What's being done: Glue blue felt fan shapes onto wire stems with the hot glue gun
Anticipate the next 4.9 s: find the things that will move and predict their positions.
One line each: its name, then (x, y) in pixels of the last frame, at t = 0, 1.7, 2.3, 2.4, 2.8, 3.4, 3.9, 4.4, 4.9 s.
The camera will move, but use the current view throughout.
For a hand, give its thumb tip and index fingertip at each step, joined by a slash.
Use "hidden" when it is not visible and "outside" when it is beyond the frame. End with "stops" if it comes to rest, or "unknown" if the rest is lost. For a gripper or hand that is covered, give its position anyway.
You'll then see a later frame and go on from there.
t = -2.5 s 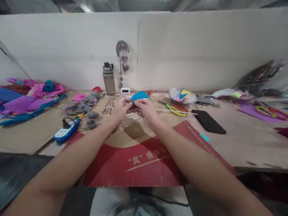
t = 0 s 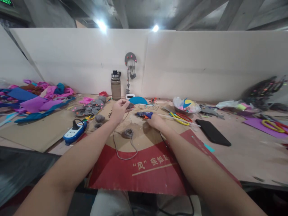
blue felt fan shape partly wrapped in gray yarn: (137, 101) (131, 97) stops
blue hot glue gun: (146, 115) (144, 100) (142, 102) stops
right hand: (148, 120)/(148, 120) (143, 107)/(144, 97) (142, 109)/(142, 99) stops

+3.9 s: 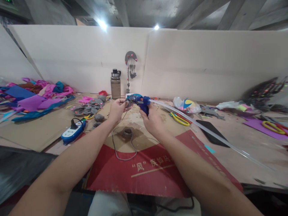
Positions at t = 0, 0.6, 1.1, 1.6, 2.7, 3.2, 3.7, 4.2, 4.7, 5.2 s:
blue felt fan shape partly wrapped in gray yarn: (133, 97) (133, 97) (132, 96) (131, 95) (131, 96) (138, 102) (143, 100) (144, 100) stops
blue hot glue gun: (142, 103) (142, 103) (143, 102) (144, 102) (144, 108) (143, 116) stops
left hand: (129, 101)/(127, 102) (129, 100)/(126, 102) (128, 100)/(125, 101) (127, 99)/(125, 101) (125, 99)/(123, 99) (133, 105)/(133, 103) (137, 104)/(135, 103) (137, 103)/(134, 101) (138, 103)/(136, 104) (138, 103)/(137, 103)
right hand: (142, 110)/(142, 102) (142, 110)/(142, 102) (143, 110)/(142, 101) (143, 109)/(143, 101) (143, 112)/(144, 113) (139, 109)/(141, 105) (140, 105)/(141, 106) (141, 106)/(141, 108) (144, 104)/(142, 108) (143, 104)/(143, 109)

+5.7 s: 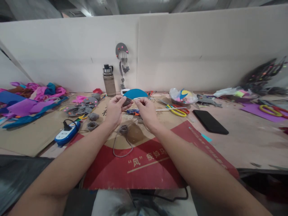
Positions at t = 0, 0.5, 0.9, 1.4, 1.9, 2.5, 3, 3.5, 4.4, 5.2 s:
blue felt fan shape partly wrapped in gray yarn: (135, 94) (136, 94) (137, 94) (134, 97) (125, 99) (125, 97) (127, 95) (129, 94) (116, 88) (119, 91)
blue hot glue gun: (134, 112) (134, 112) (134, 112) (134, 112) (134, 112) (134, 112) (134, 112) (134, 112) (136, 113) (143, 96)
left hand: (126, 96)/(125, 99) (128, 98)/(127, 99) (128, 98)/(128, 99) (133, 101)/(133, 102) unknown
right hand: (136, 100)/(136, 103) (136, 99)/(135, 101) (135, 100)/(135, 102) (135, 103)/(134, 104) (133, 106)/(132, 105) (136, 103)/(136, 101) (136, 102)/(135, 102) (136, 101)/(138, 103) (139, 115)/(144, 117) (143, 107)/(145, 103)

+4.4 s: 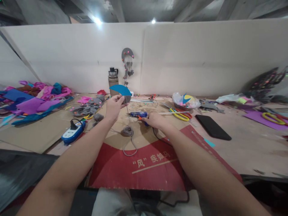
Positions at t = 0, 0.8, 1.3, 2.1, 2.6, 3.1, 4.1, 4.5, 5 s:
blue felt fan shape partly wrapped in gray yarn: (122, 91) (125, 93) (131, 99) (131, 98) (127, 95) (123, 93) stops
blue hot glue gun: (140, 115) (148, 99) (146, 105) (147, 106) (151, 100) (144, 99) (140, 103) (141, 102) (142, 101)
left hand: (125, 96)/(125, 99) (128, 98)/(128, 101) (134, 105)/(134, 108) (132, 103)/(132, 105) (130, 101)/(129, 103) (127, 99)/(125, 102) (129, 101)/(128, 103) (127, 100)/(126, 102) (126, 99)/(126, 100)
right hand: (142, 117)/(147, 119) (147, 109)/(149, 105) (143, 114)/(145, 110) (145, 111)/(146, 110) (148, 106)/(149, 104) (142, 106)/(143, 101) (139, 110)/(141, 104) (140, 109)/(141, 103) (142, 109)/(143, 103)

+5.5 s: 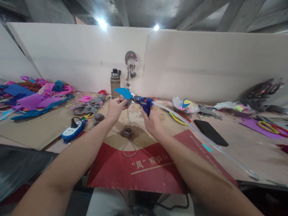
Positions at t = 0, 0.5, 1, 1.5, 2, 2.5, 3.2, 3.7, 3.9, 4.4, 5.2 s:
blue felt fan shape partly wrapped in gray yarn: (125, 94) (125, 94) (125, 94) (133, 96) (135, 98) (137, 98) (137, 99) (136, 98) (136, 98) (136, 98) (143, 102)
blue hot glue gun: (144, 103) (145, 102) (145, 106) (146, 117) stops
left hand: (128, 100)/(127, 101) (128, 99)/(127, 101) (128, 100)/(127, 101) (133, 103)/(133, 104) (135, 105)/(136, 106) (136, 105)/(137, 106) (139, 106)/(139, 106) (137, 105)/(136, 105) (137, 104)/(137, 105) (137, 104)/(136, 105) (143, 110)/(140, 107)
right hand: (143, 110)/(145, 105) (144, 110)/(145, 105) (143, 111)/(143, 111) (138, 112)/(141, 110) (139, 110)/(141, 111) (137, 110)/(141, 110) (146, 106)/(146, 109) (145, 105)/(146, 108) (146, 105)/(146, 108) (144, 106)/(144, 107) (141, 107)/(140, 109)

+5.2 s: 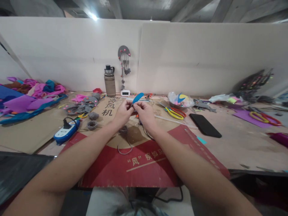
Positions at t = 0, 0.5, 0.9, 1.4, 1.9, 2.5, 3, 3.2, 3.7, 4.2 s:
blue felt fan shape partly wrapped in gray yarn: (137, 98) (137, 97) (138, 99) (139, 98) (140, 98) (140, 99) (133, 95) (125, 91) (124, 92) (127, 94)
left hand: (137, 107)/(134, 104) (133, 103)/(131, 103) (132, 102)/(130, 103) (132, 102)/(130, 103) (134, 103)/(133, 103) (133, 101)/(132, 103) (126, 97)/(125, 99) (120, 95)/(119, 96) (119, 95)/(118, 96) (121, 96)/(121, 98)
right hand: (135, 104)/(134, 106) (137, 104)/(137, 106) (136, 105)/(136, 107) (136, 104)/(135, 106) (138, 104)/(137, 106) (137, 103)/(137, 106) (136, 105)/(133, 110) (141, 104)/(141, 107) (143, 106)/(144, 113) (139, 117)/(142, 118)

